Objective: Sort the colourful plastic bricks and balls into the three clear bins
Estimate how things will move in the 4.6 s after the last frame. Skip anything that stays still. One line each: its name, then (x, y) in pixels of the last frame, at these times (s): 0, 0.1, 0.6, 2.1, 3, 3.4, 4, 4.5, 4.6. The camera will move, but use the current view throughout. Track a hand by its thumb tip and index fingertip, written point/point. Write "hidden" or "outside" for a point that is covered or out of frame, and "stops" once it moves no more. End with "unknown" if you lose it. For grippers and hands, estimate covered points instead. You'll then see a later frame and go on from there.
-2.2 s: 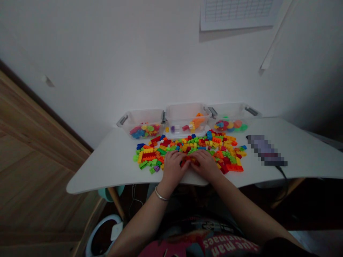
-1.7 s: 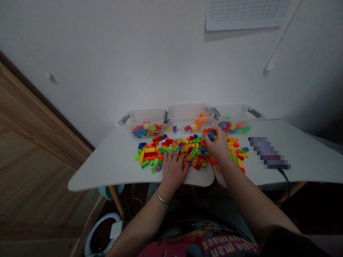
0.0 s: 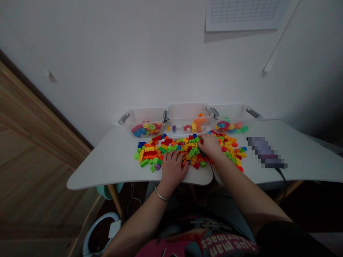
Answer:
small green brick: hidden hidden hidden hidden (206, 121) (206, 112) hidden hidden hidden
right hand: (197, 141)/(197, 137) (197, 141)/(197, 138) (199, 141)/(198, 138) (187, 157)/(182, 152) (202, 123)/(204, 119) (204, 114)/(205, 111) (202, 119)/(202, 115) (190, 157)/(185, 153) (190, 158)/(185, 153)

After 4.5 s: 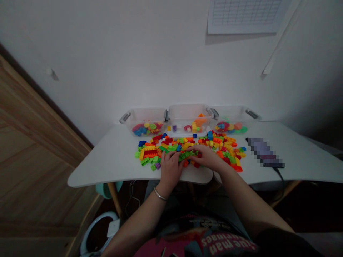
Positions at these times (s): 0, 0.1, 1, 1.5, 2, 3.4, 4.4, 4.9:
long green brick: (186, 154) (186, 155) (198, 113) (191, 117) (194, 123) stops
right hand: (190, 156)/(186, 152) (190, 157)/(185, 152) (201, 116)/(202, 114) (195, 116)/(196, 118) (196, 117)/(195, 117) (188, 142)/(187, 141) (188, 144)/(188, 142) (189, 141)/(188, 139)

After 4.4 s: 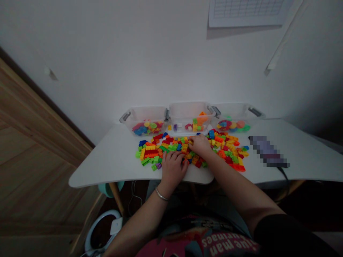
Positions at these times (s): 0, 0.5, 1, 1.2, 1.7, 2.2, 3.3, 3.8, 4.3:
small yellow plastic piece: hidden (191, 140) (197, 131) (213, 121) (230, 117) (224, 123) stops
right hand: (189, 143)/(190, 141) (190, 141)/(189, 139) (197, 132)/(196, 130) (212, 121)/(214, 120) (232, 115)/(231, 116) (232, 117)/(229, 116) (188, 143)/(180, 140) (186, 142)/(182, 141) (186, 142)/(184, 141)

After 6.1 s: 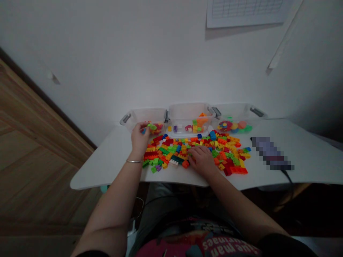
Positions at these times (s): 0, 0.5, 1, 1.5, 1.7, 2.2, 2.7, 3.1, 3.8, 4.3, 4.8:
long yellow brick: hidden hidden hidden hidden hidden hidden hidden (183, 148) (176, 112) (179, 121) (181, 124)
left hand: (148, 128)/(148, 124) (147, 121)/(148, 119) (147, 121)/(148, 121) (156, 123)/(159, 122) (169, 136)/(171, 133) (171, 142)/(172, 139) (186, 151)/(183, 146) (184, 152)/(182, 147) (176, 115)/(176, 110) (178, 116)/(180, 117) (179, 122)/(182, 114)

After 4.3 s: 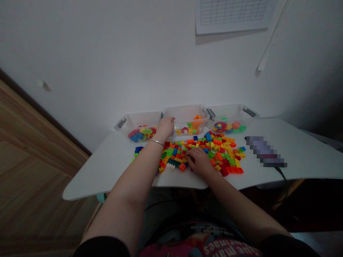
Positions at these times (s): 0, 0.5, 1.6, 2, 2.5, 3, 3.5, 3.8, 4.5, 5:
small yellow brick: hidden hidden hidden hidden hidden hidden (177, 137) (175, 122) (176, 129) (176, 133)
left hand: (173, 119)/(175, 120) (174, 125)/(177, 117) (176, 145)/(174, 143) (177, 144)/(176, 143) (179, 142)/(177, 141) (177, 143)/(176, 143) (178, 139)/(177, 136) (174, 124)/(176, 119) (171, 121)/(173, 119) (174, 129)/(174, 120)

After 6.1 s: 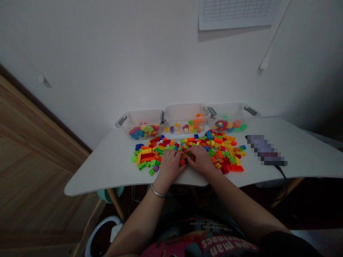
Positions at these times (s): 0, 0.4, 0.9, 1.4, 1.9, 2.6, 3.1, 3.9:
small orange-yellow brick: hidden hidden hidden hidden (184, 157) (201, 137) (201, 112) hidden
right hand: (187, 156)/(185, 153) (184, 160)/(184, 154) (186, 160)/(184, 155) (185, 159)/(184, 154) (186, 160)/(182, 156) (197, 139)/(197, 136) (204, 114)/(204, 112) (201, 120)/(199, 117)

